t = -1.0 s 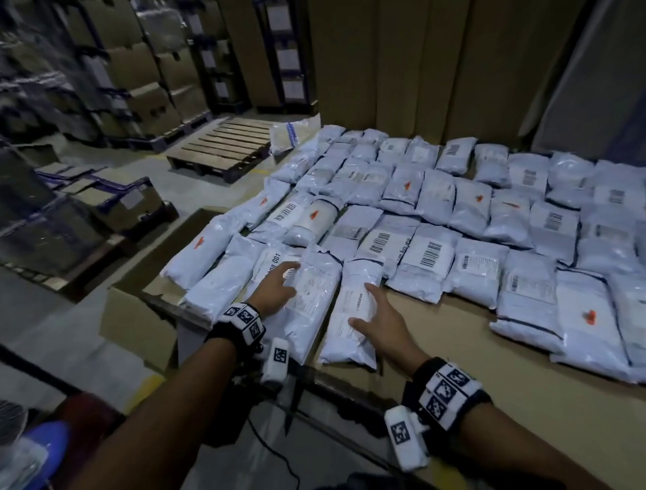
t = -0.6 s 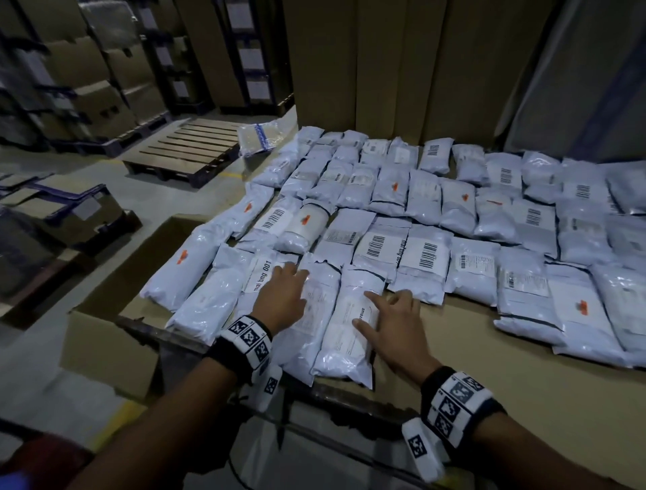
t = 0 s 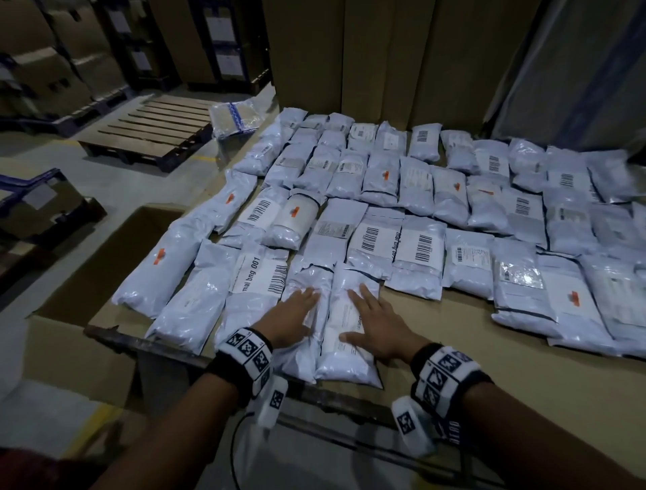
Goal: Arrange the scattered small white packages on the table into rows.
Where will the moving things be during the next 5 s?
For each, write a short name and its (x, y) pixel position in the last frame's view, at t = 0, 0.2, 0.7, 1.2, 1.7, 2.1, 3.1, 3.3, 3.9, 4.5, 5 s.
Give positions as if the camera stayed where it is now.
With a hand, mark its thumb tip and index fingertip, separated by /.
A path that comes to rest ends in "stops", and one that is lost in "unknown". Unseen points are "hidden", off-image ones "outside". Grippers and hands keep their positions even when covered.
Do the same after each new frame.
long white labelled package: (348, 325) (351, 327) (363, 326) (363, 326) hidden hidden hidden hidden hidden hidden hidden
long glossy white package: (303, 321) (305, 326) (350, 369) hidden hidden hidden hidden hidden hidden hidden hidden
left hand: (310, 329)/(319, 288) (313, 322)/(322, 286) (558, 379)/(564, 325) outside outside outside outside outside outside outside outside
right hand: (339, 336)/(349, 289) (354, 329)/(359, 286) (594, 422)/(617, 359) outside outside outside outside outside outside outside outside

